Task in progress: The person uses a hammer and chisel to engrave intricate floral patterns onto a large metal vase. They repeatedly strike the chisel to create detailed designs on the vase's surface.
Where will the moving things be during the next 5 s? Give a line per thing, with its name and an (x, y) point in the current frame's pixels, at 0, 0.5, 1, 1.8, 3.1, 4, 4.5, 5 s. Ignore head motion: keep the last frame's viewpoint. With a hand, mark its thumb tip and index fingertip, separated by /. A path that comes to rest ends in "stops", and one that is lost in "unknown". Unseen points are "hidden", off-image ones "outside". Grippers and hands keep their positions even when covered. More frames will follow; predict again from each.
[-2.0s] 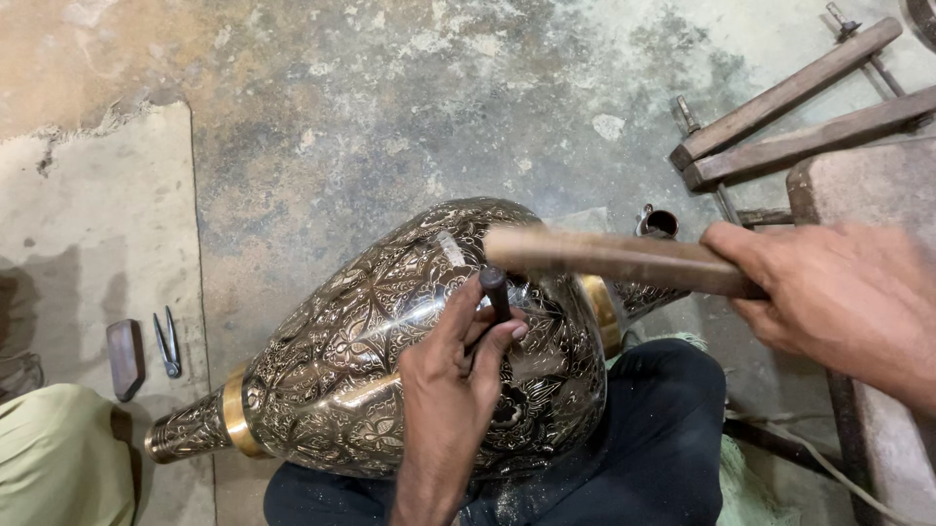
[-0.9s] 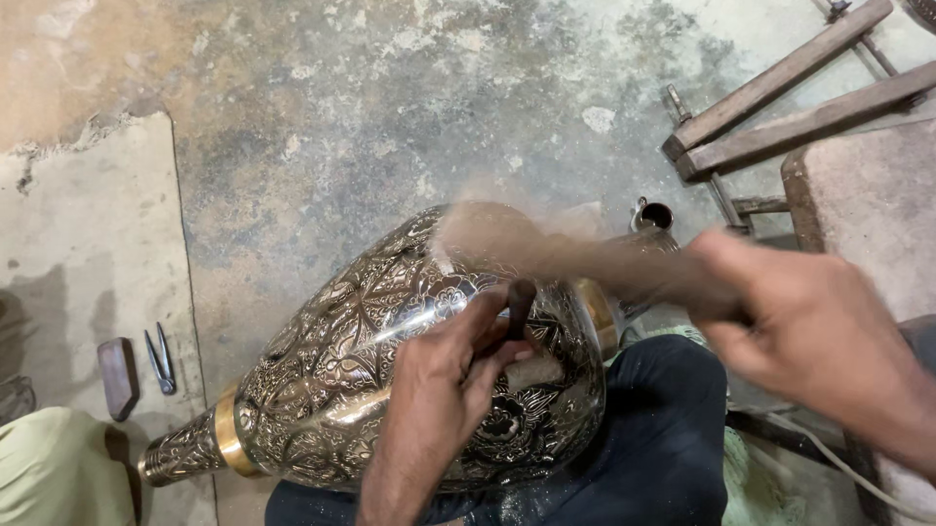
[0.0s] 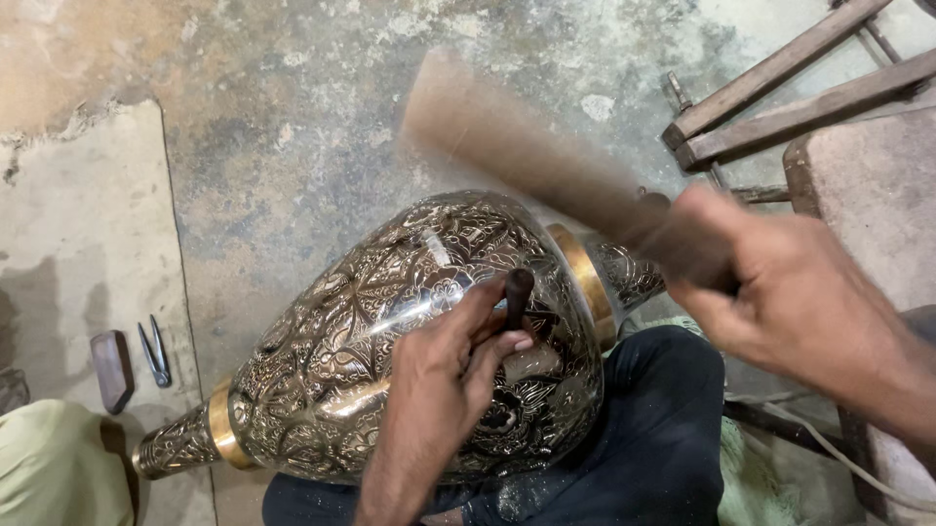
flat wooden mallet stick: (570, 178) (582, 278) (582, 195) (607, 219) (662, 182) (750, 340) (716, 330) (611, 317)
dark metal chisel: (516, 301) (527, 318) (515, 305) (529, 314) (527, 315) (281, 380) (453, 381) (450, 399)
left hand: (501, 325)/(507, 291) (511, 340)/(521, 312) (505, 327)/(508, 284) (507, 337)/(525, 297) (513, 344)/(520, 303) (314, 386)/(287, 359) (480, 385)/(465, 368) (484, 392)/(439, 374)
right hand: (685, 277)/(677, 258) (703, 308)/(700, 288) (694, 279)/(674, 258) (687, 315)/(688, 287) (697, 317)/(702, 290) (686, 380)/(702, 369) (713, 438)/(724, 400) (743, 357)/(759, 337)

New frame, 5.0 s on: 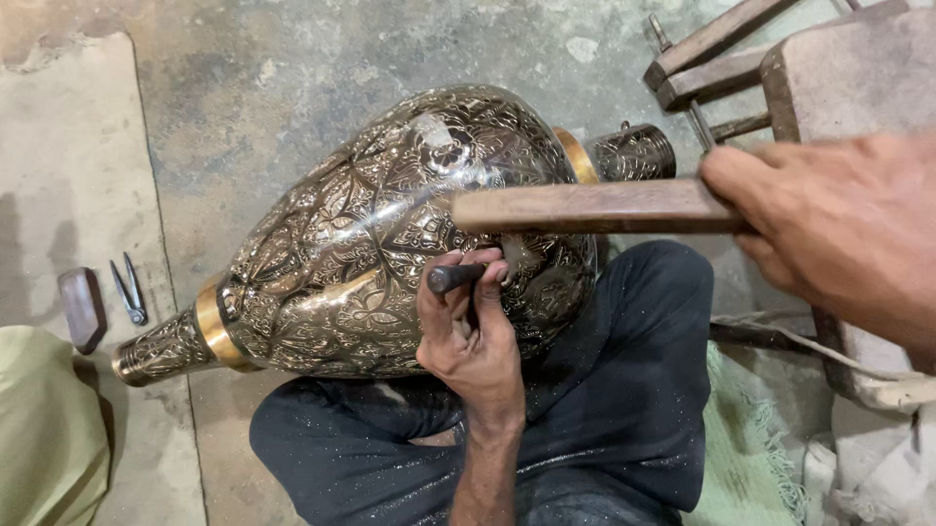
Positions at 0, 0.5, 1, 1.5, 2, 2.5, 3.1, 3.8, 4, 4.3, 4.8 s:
flat wooden mallet stick: (607, 207) (483, 270) (473, 284) (486, 276) (490, 273) (495, 258) (492, 279) (498, 265) (497, 258) (522, 265) (570, 181)
dark metal chisel: (459, 276) (476, 321) (469, 334) (465, 336) (463, 333) hidden hidden hidden hidden hidden (475, 267)
left hand: (492, 272)/(449, 249) (474, 286)/(457, 272) (475, 287)/(462, 270) (466, 293)/(467, 294) (478, 287)/(475, 291) (480, 294)/(487, 292) (478, 283)/(482, 276) (493, 286)/(489, 280) (489, 288)/(495, 279) (489, 287)/(494, 286) (491, 265)/(495, 246)
right hand: (730, 225)/(743, 203) (660, 230)/(630, 184) (667, 230)/(635, 190) (690, 226)/(635, 176) (698, 218)/(652, 179) (714, 243)/(666, 182) (709, 246)/(672, 194) (705, 236)/(677, 195) (678, 206)/(664, 192) (689, 235)/(671, 192) (721, 186)/(721, 166)

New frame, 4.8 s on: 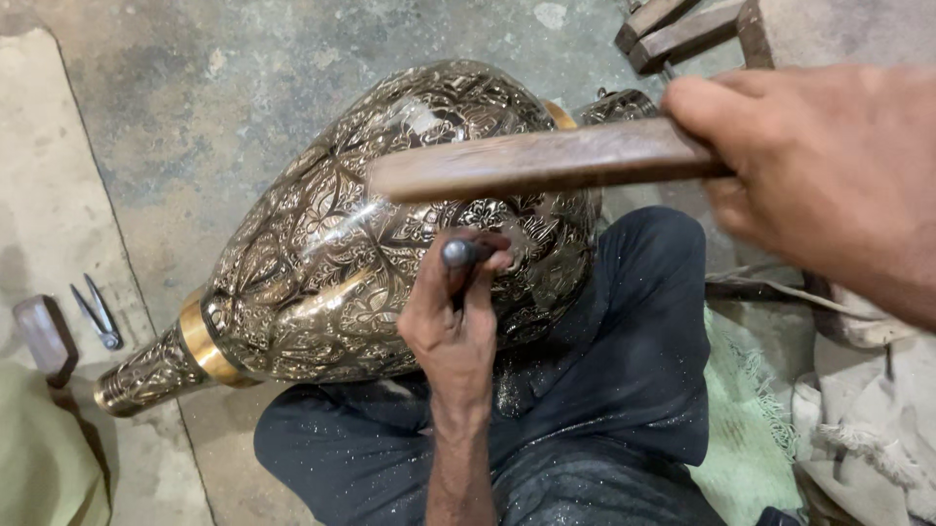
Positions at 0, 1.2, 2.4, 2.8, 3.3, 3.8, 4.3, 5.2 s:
flat wooden mallet stick: (556, 159) (402, 306) (646, 211) (745, 148) (662, 196) (635, 219) (615, 243) (631, 244)
dark metal chisel: (465, 259) hidden (514, 239) (518, 240) (532, 244) (523, 255) hidden hidden
left hand: (481, 255)/(484, 235) (478, 278)/(461, 274) (490, 258)/(507, 218) (492, 263)/(506, 224) (489, 256)/(519, 235) (497, 261)/(521, 244) (494, 256)/(521, 248) (504, 254)/(551, 231)
right hand: (714, 152)/(712, 131) (619, 210)/(588, 168) (727, 282)/(695, 199) (714, 275)/(695, 180) (728, 281)/(692, 191) (727, 287)/(681, 199) (741, 260)/(692, 192) (710, 282)/(685, 202)

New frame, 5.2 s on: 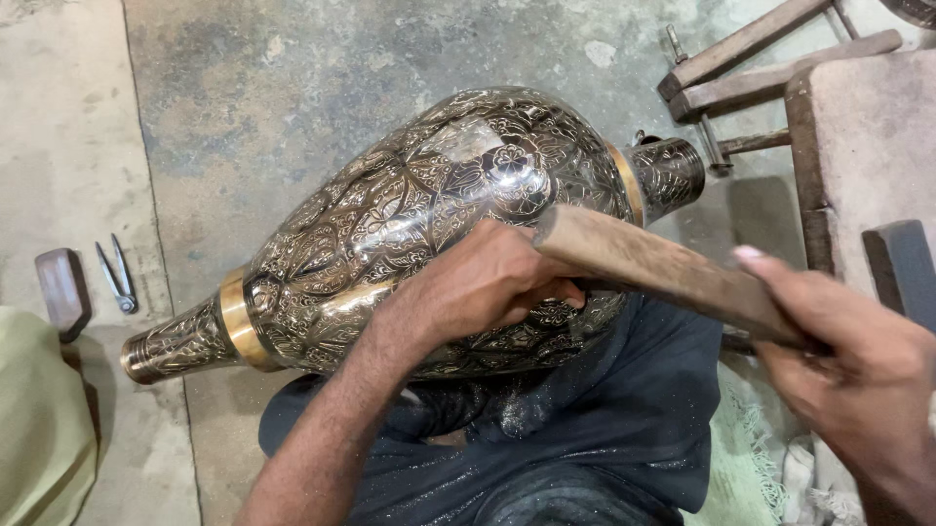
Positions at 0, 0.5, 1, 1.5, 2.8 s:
flat wooden mallet stick: (680, 278) (760, 277) (717, 287) (674, 279) (836, 195)
dark metal chisel: hidden (612, 285) (592, 290) hidden (570, 246)
left hand: (561, 272)/(616, 256) (570, 288)/(602, 273) (566, 290)/(591, 284) (568, 283)/(590, 282) (538, 272)/(569, 236)
right hand: (752, 323)/(740, 246) (753, 347)/(787, 263) (758, 330)/(785, 248) (753, 321)/(745, 262) (801, 284)/(779, 195)

